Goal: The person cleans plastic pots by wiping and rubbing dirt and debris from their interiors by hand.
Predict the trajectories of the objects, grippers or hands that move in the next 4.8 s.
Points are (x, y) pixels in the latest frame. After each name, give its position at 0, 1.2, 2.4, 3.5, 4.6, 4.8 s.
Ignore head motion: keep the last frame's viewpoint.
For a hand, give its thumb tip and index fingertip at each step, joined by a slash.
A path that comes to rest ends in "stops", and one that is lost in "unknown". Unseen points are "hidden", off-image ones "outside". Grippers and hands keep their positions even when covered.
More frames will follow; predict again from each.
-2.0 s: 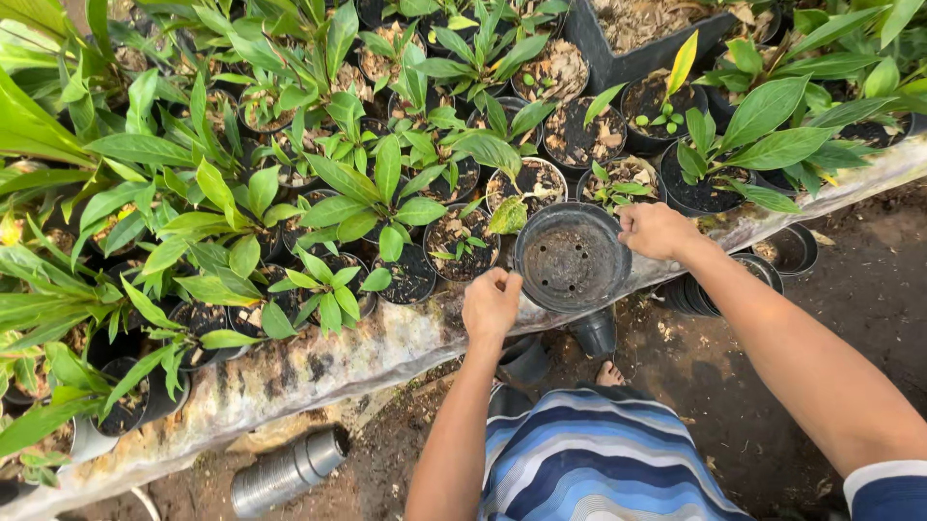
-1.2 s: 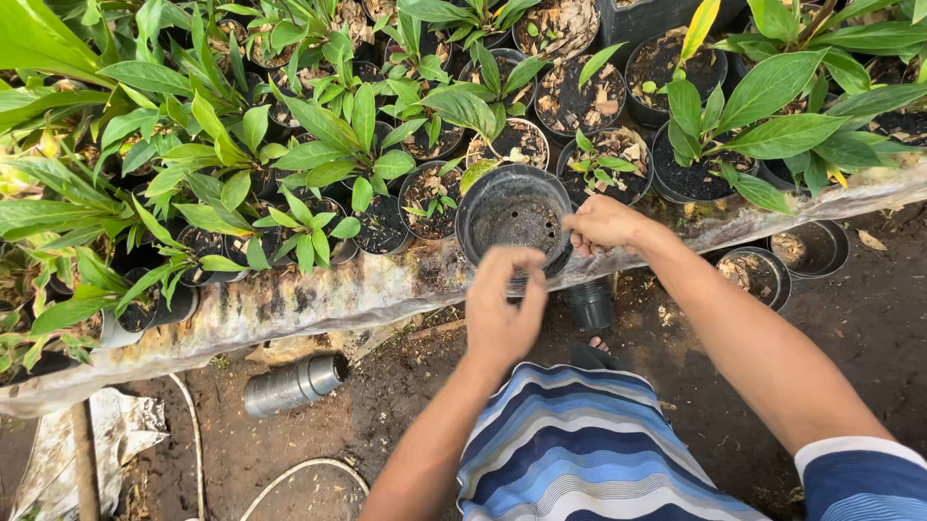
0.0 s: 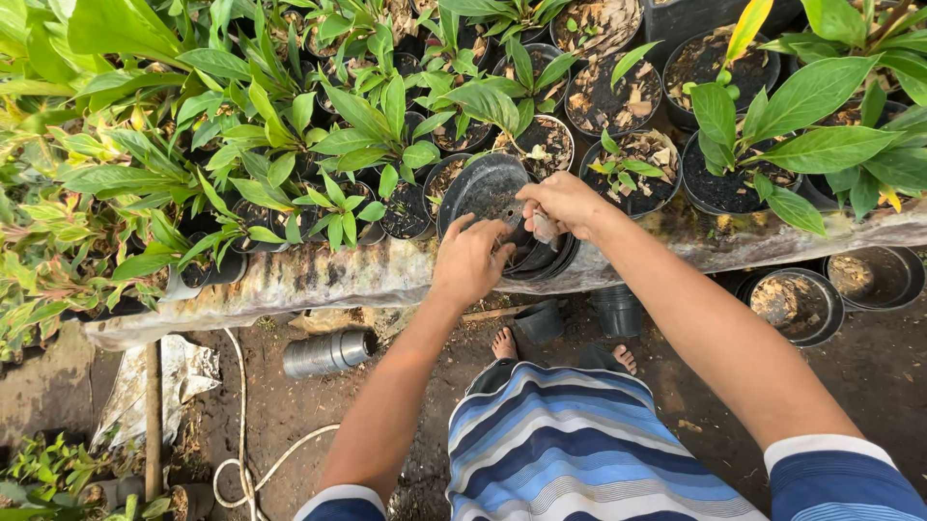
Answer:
black plastic pot with drainage holes: (490, 203) (493, 203) (508, 154) (414, 108) (352, 265) (317, 291)
thin wire with a pale scrap: hidden (402, 130) (377, 42) outside hidden hidden
left hand: (513, 258)/(509, 231) (423, 186)/(431, 199) (362, 143)/(381, 147) (358, 173)/(383, 160) (315, 276)/(323, 269) (283, 304)/(292, 299)
right hand: (520, 195)/(526, 214) (571, 223)/(572, 200) (542, 153)/(537, 128) (451, 123)/(453, 92) (331, 304)/(346, 292) (306, 313)/(339, 303)

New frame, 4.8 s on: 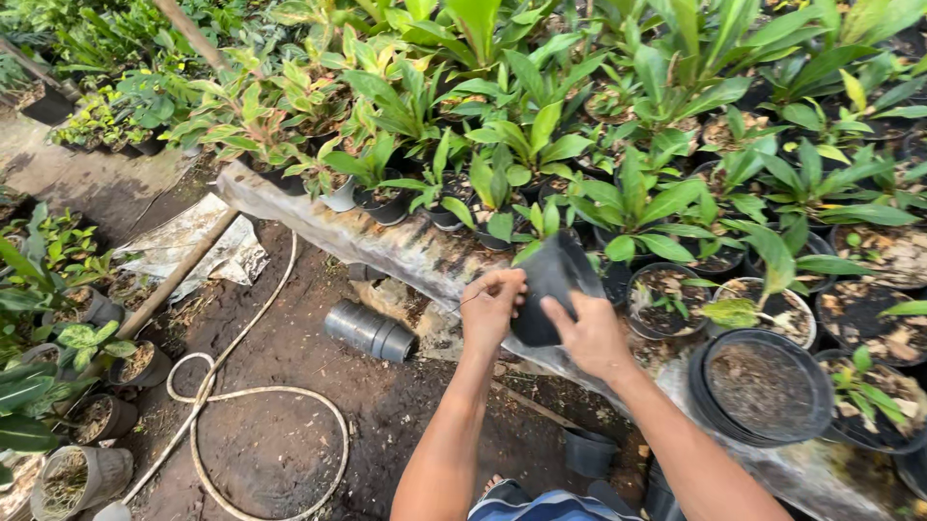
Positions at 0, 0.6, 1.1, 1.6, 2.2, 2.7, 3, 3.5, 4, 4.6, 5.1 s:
black plastic pot with drainage holes: (558, 289) (494, 267) (468, 274) (451, 299) (471, 277) (458, 230) (452, 244) (462, 260) (489, 270) (550, 263) (575, 259)
thin wire with a pale scrap: hidden hidden hidden hidden hidden (452, 151) (428, 167) hidden hidden (593, 201) (621, 199)
left hand: (515, 277)/(520, 278) (403, 268)/(417, 251) (430, 274)/(431, 264) (416, 292)/(418, 284) (424, 274)/(422, 262) (412, 287)/(415, 275) (423, 303)/(422, 296) (435, 318)/(430, 317) (455, 315)/(448, 316) (380, 309)/(382, 315) (405, 364)/(404, 380)
right hand: (543, 301)/(565, 313) (463, 295)/(469, 287) (454, 301)/(465, 290) (453, 313)/(467, 303) (453, 292)/(466, 282) (466, 296)/(471, 291) (461, 310)/(472, 306) (469, 324)/(480, 320) (490, 331)/(495, 328) (563, 317)/(548, 306) (570, 323)/(565, 312)

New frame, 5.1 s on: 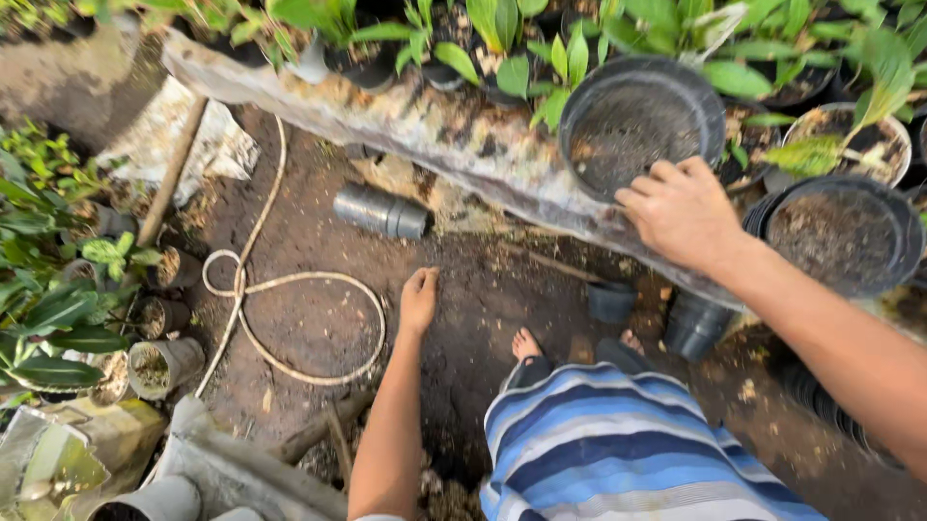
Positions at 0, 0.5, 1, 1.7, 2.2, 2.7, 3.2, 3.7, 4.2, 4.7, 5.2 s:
black plastic pot with drainage holes: (640, 130) (630, 188) (594, 194) (614, 221) (637, 154) (646, 117) (634, 84) (581, 133) (604, 114) (593, 146) (588, 169)
thin wire with a pale scrap: (717, 29) (693, 97) (656, 87) (590, 69) outside outside (493, 36) (441, 116) hidden hidden hidden
left hand: (435, 270)/(437, 285) (460, 260)/(459, 268) (540, 129)/(543, 129) (581, 125)/(602, 127) (537, 178)/(522, 163) (571, 181)/(561, 162) (553, 173)/(538, 160) (469, 106)/(454, 103) (446, 221)/(438, 217) (539, 135)/(525, 121) (510, 139)/(511, 123)
right hand: (633, 215)/(627, 202) (630, 264)/(619, 248) (633, 271)/(608, 249) (620, 251)/(632, 227) (597, 196)/(608, 185) (579, 198)/(583, 182) (593, 194)/(588, 179) (605, 217)/(586, 204) (607, 207)/(607, 193) (612, 230)/(596, 214) (643, 235)/(623, 218)

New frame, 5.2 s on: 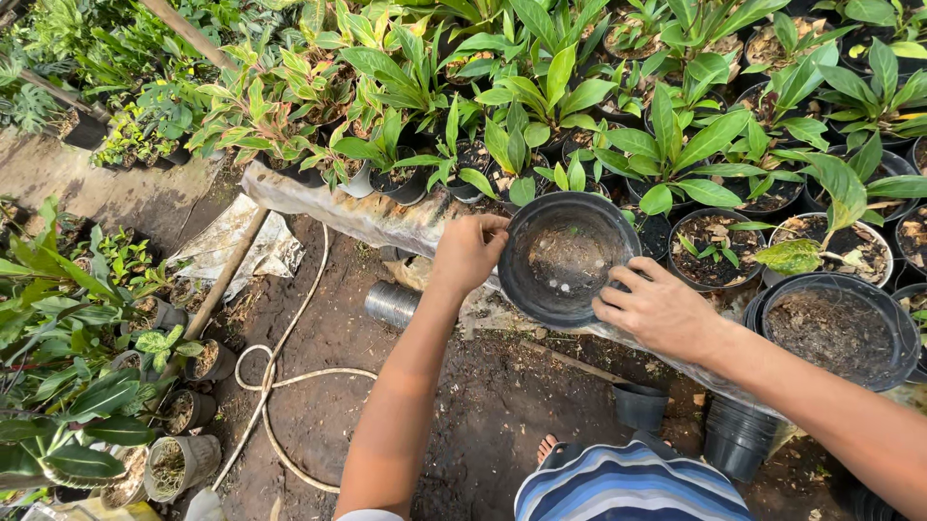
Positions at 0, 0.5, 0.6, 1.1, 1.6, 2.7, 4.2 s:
black plastic pot with drainage holes: (569, 260) (569, 268) (570, 262) (593, 252) (554, 262) (585, 191) (570, 218)
left hand: (505, 235)/(507, 223) (512, 235)/(508, 239) (508, 236)/(494, 245) (540, 228)/(541, 240) (528, 243)/(525, 255) (521, 249)/(515, 242) (548, 242)/(548, 259)
right hand: (620, 318)/(602, 302) (621, 326)/(600, 309) (626, 321)/(604, 304) (562, 304)/(575, 265) (556, 265)/(564, 261) (573, 272)/(569, 261) (561, 252)/(570, 246)

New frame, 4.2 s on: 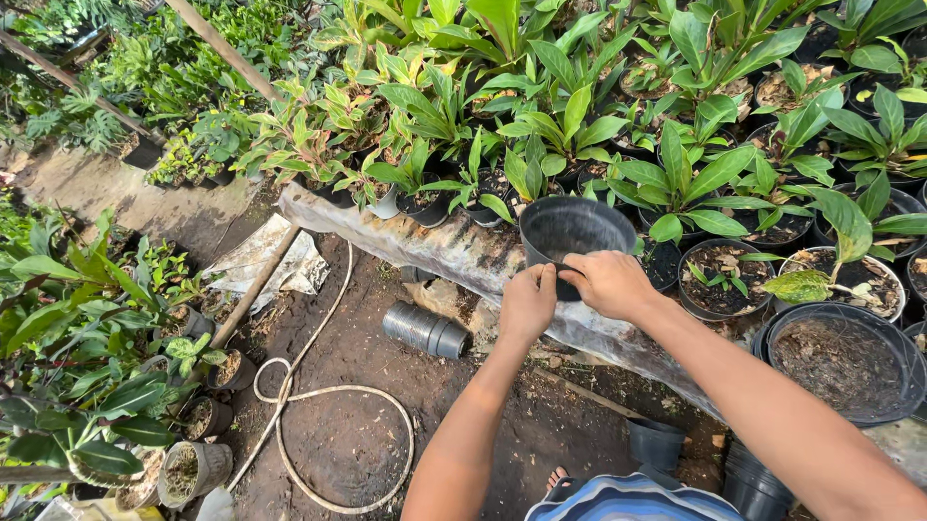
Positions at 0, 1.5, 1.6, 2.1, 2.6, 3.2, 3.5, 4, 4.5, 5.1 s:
black plastic pot with drainage holes: (577, 246) (761, 420) (756, 470) outside outside stops
black plastic pot with soil residue: (843, 363) (843, 363) (843, 363) (843, 363) (843, 363) (843, 363) (843, 363) (843, 363) (866, 372) (840, 359)
left hand: (550, 264)/(552, 280) (527, 356)/(531, 358) (575, 387)/(578, 387) (610, 443)/(616, 443) (669, 516)/(675, 515) outside outside (687, 496)/(699, 455) (922, 469)/(919, 432) (912, 431)/(895, 420)
right hand: (564, 274)/(573, 270) (695, 433)/(694, 424) (691, 466)/(700, 464) outside outside outside outside outside (893, 460)/(880, 448) (861, 431)/(850, 425)

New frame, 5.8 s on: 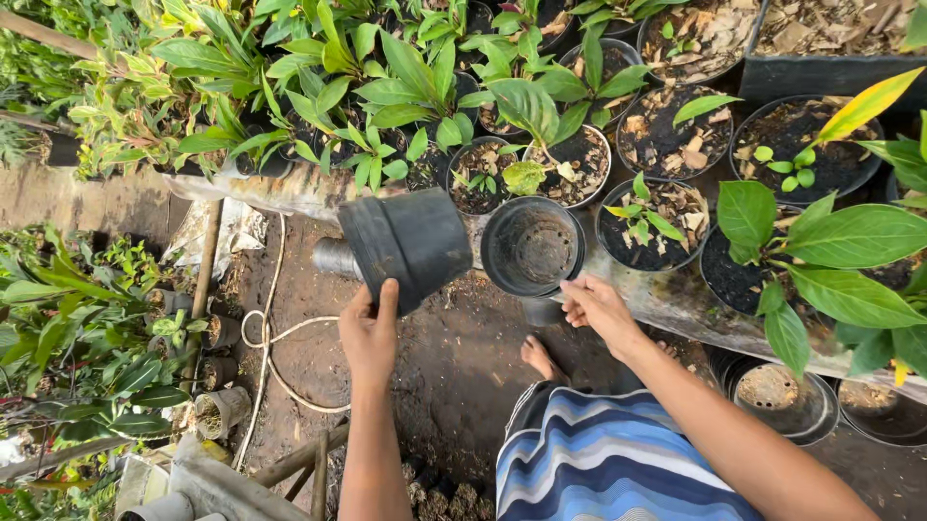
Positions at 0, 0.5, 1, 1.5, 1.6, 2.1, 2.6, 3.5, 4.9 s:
black plastic pot with soil residue: (398, 249) (442, 228) (418, 210) (369, 204) (372, 203) (470, 230) (523, 248) (509, 288) hidden
black plastic pot: (410, 249) (462, 231) (510, 215) (551, 233) (556, 229) (615, 175) (662, 183) (503, 200) (394, 201)
black plastic pot: hidden hidden hidden hidden hidden hidden (667, 217) (584, 216) (448, 295)
left hand: (388, 283)/(392, 274) (413, 269)/(423, 258) (374, 224)/(389, 229) (324, 232)/(344, 229) (325, 234)/(345, 233) (488, 265)/(486, 263) (544, 301)/(536, 283) (441, 217)/(452, 221) (363, 221)/(367, 208)
right hand: (565, 285)/(567, 291) (499, 231)/(487, 222) (541, 211)/(520, 204) (606, 219)/(562, 233) (596, 216)/(559, 223) (704, 201)/(621, 190) (765, 227)/(682, 202) (636, 225)/(621, 193) (567, 170)/(578, 139)

